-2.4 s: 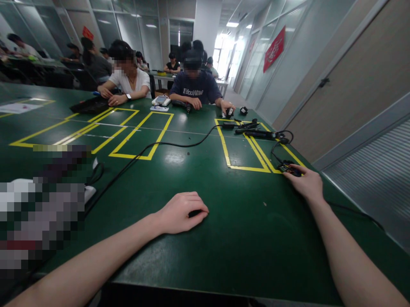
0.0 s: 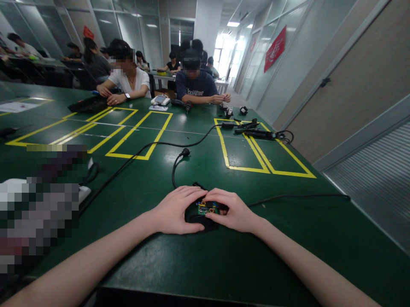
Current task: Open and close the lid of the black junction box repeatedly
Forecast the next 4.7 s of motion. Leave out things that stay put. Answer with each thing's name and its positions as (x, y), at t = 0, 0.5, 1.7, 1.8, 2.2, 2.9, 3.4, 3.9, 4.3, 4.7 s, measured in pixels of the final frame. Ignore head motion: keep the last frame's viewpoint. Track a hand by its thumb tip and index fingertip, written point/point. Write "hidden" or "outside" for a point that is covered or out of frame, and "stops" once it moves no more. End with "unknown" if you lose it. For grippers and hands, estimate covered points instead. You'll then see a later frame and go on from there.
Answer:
black junction box base: (202, 222) (206, 231) (207, 212) (207, 212) (207, 212) (205, 209) (205, 208) (205, 209) (204, 206) (204, 201)
circuit board with black power cord: (208, 208) (206, 210) (205, 197) (204, 197) (205, 197) (203, 195) (206, 198) (206, 206) (204, 202) (204, 197)
left hand: (202, 229)/(209, 195) (206, 225)/(208, 197) (196, 195)/(196, 192) (195, 194)/(196, 192) (196, 194)/(196, 194) (196, 202)/(199, 190) (191, 194)/(194, 194) (194, 208)/(196, 207) (192, 201)/(194, 202) (192, 197)/(194, 198)
right hand: (205, 214)/(201, 204) (205, 215)/(200, 206) (207, 203)/(202, 189) (209, 203)/(204, 187) (218, 196)/(219, 199) (211, 202)/(208, 190) (220, 197)/(219, 200) (218, 203)/(215, 205) (217, 200)/(212, 201) (217, 195)/(211, 195)

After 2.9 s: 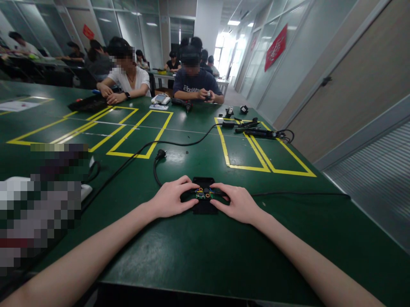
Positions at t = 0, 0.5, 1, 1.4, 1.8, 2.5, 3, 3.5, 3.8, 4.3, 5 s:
black junction box base: (206, 207) (205, 206) (205, 207) (205, 204) stops
circuit board with black power cord: (203, 194) (206, 196) (206, 204) (205, 200) stops
left hand: (196, 201)/(200, 189) (192, 192)/(194, 192) (194, 206)/(196, 205) (192, 199)/(195, 200) (193, 195)/(195, 196) (192, 195)/(195, 195) (195, 196)/(195, 198) (194, 199)/(193, 198) (194, 199)/(191, 201) (196, 203)/(190, 204) (201, 201)/(201, 186)
right hand: (211, 201)/(208, 189) (221, 196)/(219, 199) (219, 201)/(215, 204) (217, 198)/(212, 199) (217, 194)/(211, 194) (215, 196)/(211, 195) (216, 199)/(213, 200) (218, 201)/(216, 205) (219, 201)/(215, 204) (219, 204)/(211, 203) (214, 189)/(207, 174)

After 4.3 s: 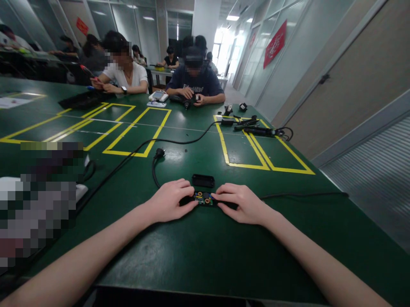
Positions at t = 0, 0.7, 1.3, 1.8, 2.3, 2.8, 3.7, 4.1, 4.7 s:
black junction box lid: (203, 181) (205, 183) (207, 188) (207, 199) (206, 200) (205, 199) (206, 200) (209, 208) (208, 204)
black junction box base: (204, 202) (204, 201) (205, 205) (207, 205) (206, 206) (205, 206) (206, 207) (208, 214) (208, 208)
left hand: (196, 202)/(190, 204) (201, 200)/(201, 185) (199, 207)/(199, 195) (198, 207)/(200, 198) (196, 209)/(200, 197) (196, 209)/(201, 197) (197, 211)/(201, 199) (200, 211)/(203, 204) (206, 212)/(202, 204)
right hand: (219, 203)/(211, 203) (214, 188)/(207, 172) (214, 194)/(207, 187) (212, 210)/(206, 198) (209, 210)/(203, 198) (211, 208)/(205, 198) (212, 209)/(209, 202) (209, 218)/(209, 210) (208, 214)/(207, 206)

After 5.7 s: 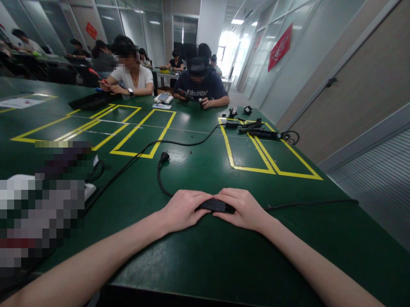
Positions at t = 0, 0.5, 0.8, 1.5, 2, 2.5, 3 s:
left hand: (209, 211)/(214, 201) (213, 212)/(212, 194) (211, 207)/(212, 200) (214, 217)/(204, 211) (204, 211)/(212, 199) (206, 214)/(207, 202) (214, 213)/(208, 203)
right hand: (213, 213)/(211, 202) (218, 209)/(208, 199) (220, 209)/(207, 200) (217, 214)/(214, 208) (219, 196)/(225, 203) (213, 218)/(214, 208) (213, 214)/(217, 205)

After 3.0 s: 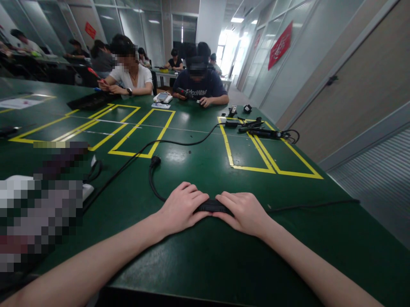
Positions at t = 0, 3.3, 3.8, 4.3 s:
black junction box base: (213, 209) hidden hidden (288, 170)
left hand: (213, 213)/(207, 203) (210, 217)/(212, 219) stops

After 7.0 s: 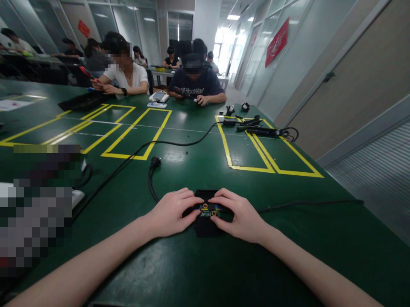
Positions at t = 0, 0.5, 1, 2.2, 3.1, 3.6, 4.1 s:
black junction box base: (208, 228) (210, 226) (207, 223) (204, 221) (204, 221) (203, 222) (204, 213)
circuit board with black power cord: (209, 211) (209, 208) (207, 204) (203, 203) (205, 212) (204, 218) (204, 210)
left hand: (199, 209)/(204, 205) (199, 210)/(202, 197) (199, 211)/(201, 196) (194, 216)/(195, 188) (186, 206)/(183, 210) (185, 214)/(182, 214) (185, 209)/(186, 209)
right hand: (214, 216)/(207, 205) (218, 221)/(210, 199) (214, 212)/(205, 199) (215, 218)/(205, 195) (223, 210)/(219, 213) (220, 215)/(216, 217) (220, 210)/(216, 211)

